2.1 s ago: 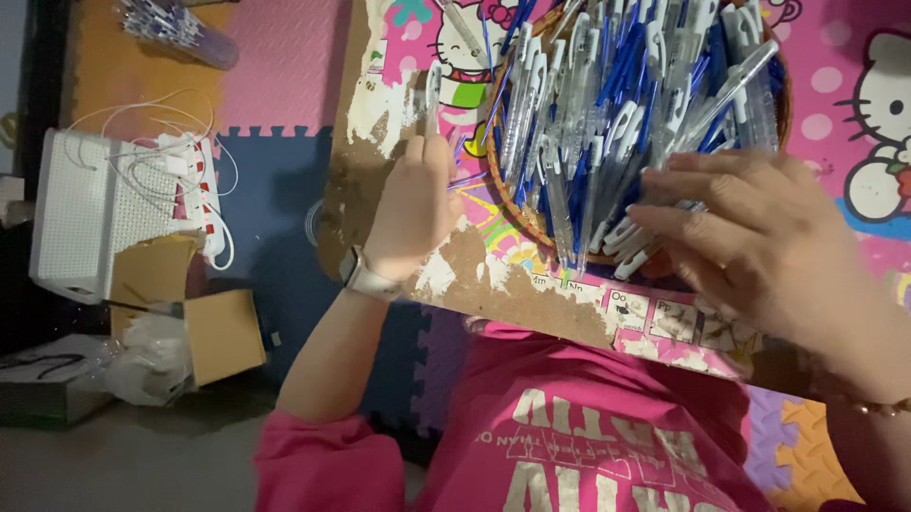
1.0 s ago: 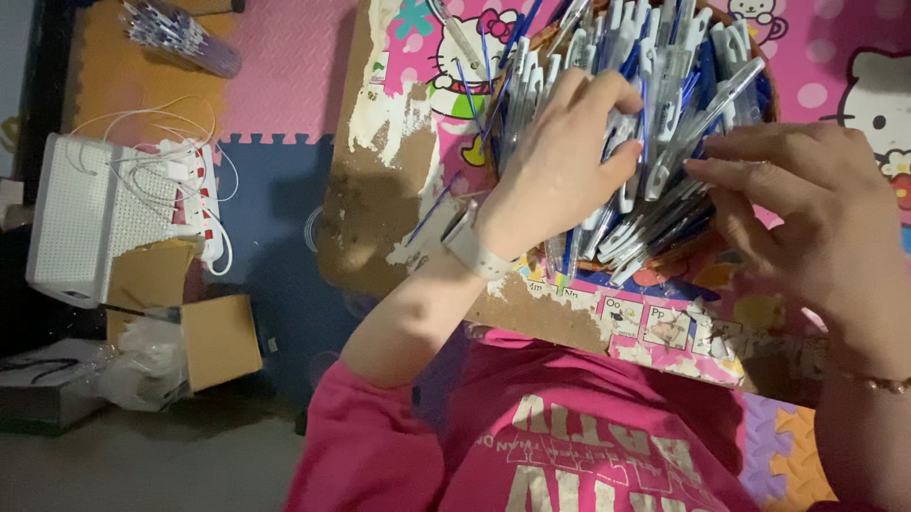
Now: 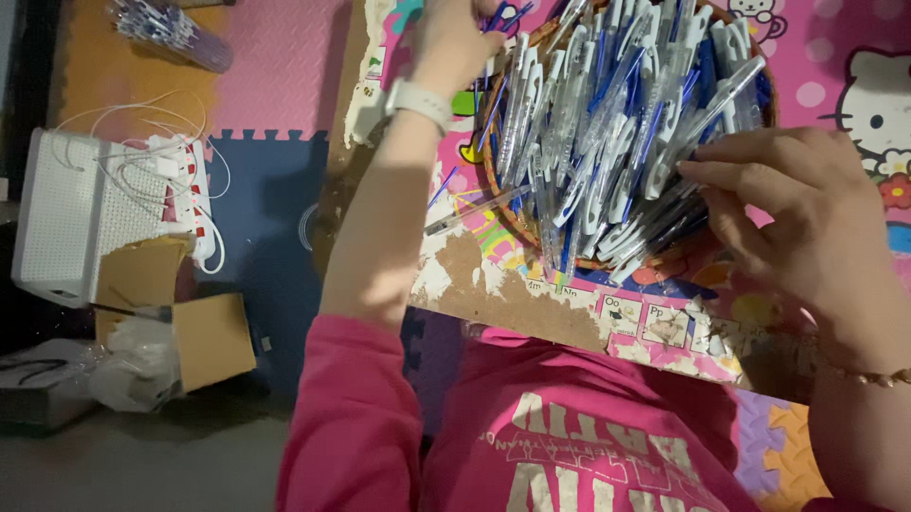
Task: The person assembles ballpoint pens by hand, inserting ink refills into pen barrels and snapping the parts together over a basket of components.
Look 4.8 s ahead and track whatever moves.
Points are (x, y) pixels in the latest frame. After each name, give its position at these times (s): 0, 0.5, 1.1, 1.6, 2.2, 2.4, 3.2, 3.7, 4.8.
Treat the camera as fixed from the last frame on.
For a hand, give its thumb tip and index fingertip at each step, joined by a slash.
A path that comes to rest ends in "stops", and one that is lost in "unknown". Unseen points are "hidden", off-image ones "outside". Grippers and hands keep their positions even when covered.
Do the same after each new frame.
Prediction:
blue ink refill: (507, 20) (479, 39) (616, 106) hidden hidden hidden hidden hidden hidden
thin blue ink refill: (484, 51) (484, 51) (484, 51) (484, 51) (452, 48) (446, 42) hidden hidden hidden
short blue pen part: hidden (494, 48) (494, 48) (494, 48) (494, 48) (494, 48) (477, 55) (466, 60) hidden
left hand: (504, 39)/(492, 28) (468, 57)/(471, 43) (589, 125)/(596, 108) (462, 74)/(456, 79) (425, 86)/(430, 48) (430, 82)/(421, 44) (509, 25)/(512, 21) (443, 70)/(443, 73) (597, 124)/(600, 114)

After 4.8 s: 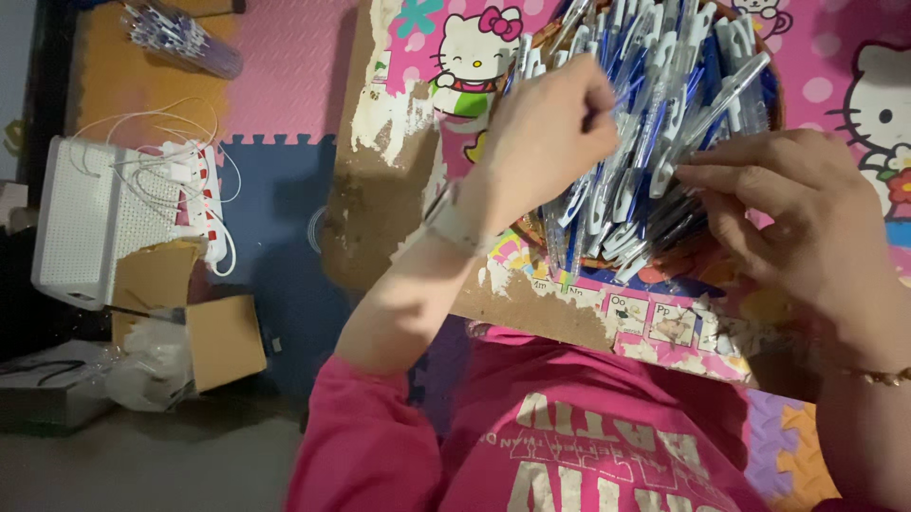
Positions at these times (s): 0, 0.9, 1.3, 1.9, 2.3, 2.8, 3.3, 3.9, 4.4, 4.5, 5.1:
clear pen barrel with white clip: hidden (575, 228) (505, 148) (498, 56) (529, 67) (544, 79) (571, 105) (586, 126) (585, 127) (588, 132) (582, 135)
left hand: (600, 124)/(603, 114) (534, 243)/(541, 223) (474, 136)/(492, 121) (482, 22)/(513, 52) (526, 42)/(549, 68) (541, 49)/(572, 32) (586, 92)/(614, 60) (607, 119)/(631, 91) (608, 125)/(631, 99) (611, 131)/(635, 99) (613, 125)/(624, 108)
right hand: (703, 189)/(681, 178) (615, 224)/(603, 200) (608, 204)/(598, 189) (537, 223)/(545, 220) (520, 219)/(538, 219) (521, 227)/(525, 223) (703, 35)/(709, 47) (676, 67)/(687, 79) (661, 85)/(678, 98) (652, 96)/(669, 109) (628, 111)/(642, 110)

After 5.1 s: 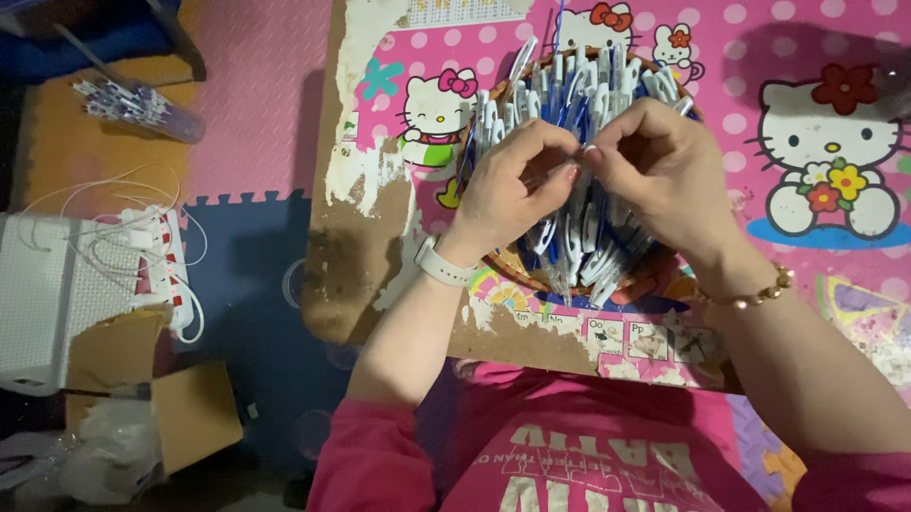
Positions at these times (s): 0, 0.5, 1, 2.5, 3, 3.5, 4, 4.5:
clear pen barrel with white clip: (548, 176) (536, 174) (524, 170) (495, 146) (503, 151) (552, 182) (550, 176) (548, 183)
blue ink refill: hidden hidden hidden hidden hidden (689, 101) (700, 99) (659, 110)
left hand: (574, 166)/(582, 151) (563, 161)/(562, 154) (553, 159)/(551, 158) (491, 111)/(504, 87) (499, 116)/(494, 89) (573, 174)/(583, 134) (567, 169)/(585, 134) (564, 158)/(584, 133)
right hand: (585, 153)/(597, 151) (576, 155)/(578, 143) (605, 123)/(611, 123) (617, 137)/(635, 140) (595, 159)/(608, 172) (774, 70)/(745, 74) (773, 86)/(757, 80) (700, 98)/(720, 71)

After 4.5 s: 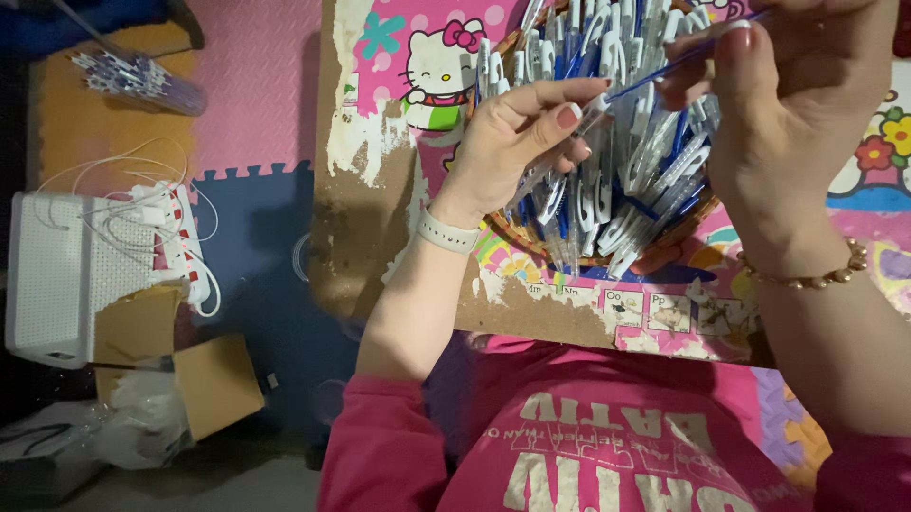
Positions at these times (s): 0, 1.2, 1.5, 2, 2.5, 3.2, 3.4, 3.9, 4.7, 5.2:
clear pen barrel with white clip: (558, 148) (556, 158) (550, 156) (579, 127) (516, 67) (444, 33) (442, 39) (447, 41) (489, 49) (499, 52)
blue ink refill: (686, 57) (561, 152) (550, 156) (579, 127) (516, 67) (444, 33) (442, 39) (447, 41) (489, 49) (499, 52)
left hand: (575, 118)/(598, 89) (579, 122)/(599, 98) (570, 114)/(588, 90) (583, 139)/(594, 99) (510, 76)/(521, 35) (441, 44)/(446, 15) (438, 42)/(439, 11) (447, 45)/(446, 19) (486, 51)/(489, 24) (492, 54)/(496, 28)
right hand: (736, 39)/(763, 4) (612, 87)/(626, 87) (604, 113)/(594, 91) (614, 98)/(623, 86) outside (590, 150)/(564, 121) (596, 150)/(578, 130) (555, 196)/(530, 175) (761, 38)/(736, 34) (725, 70)/(718, 59)

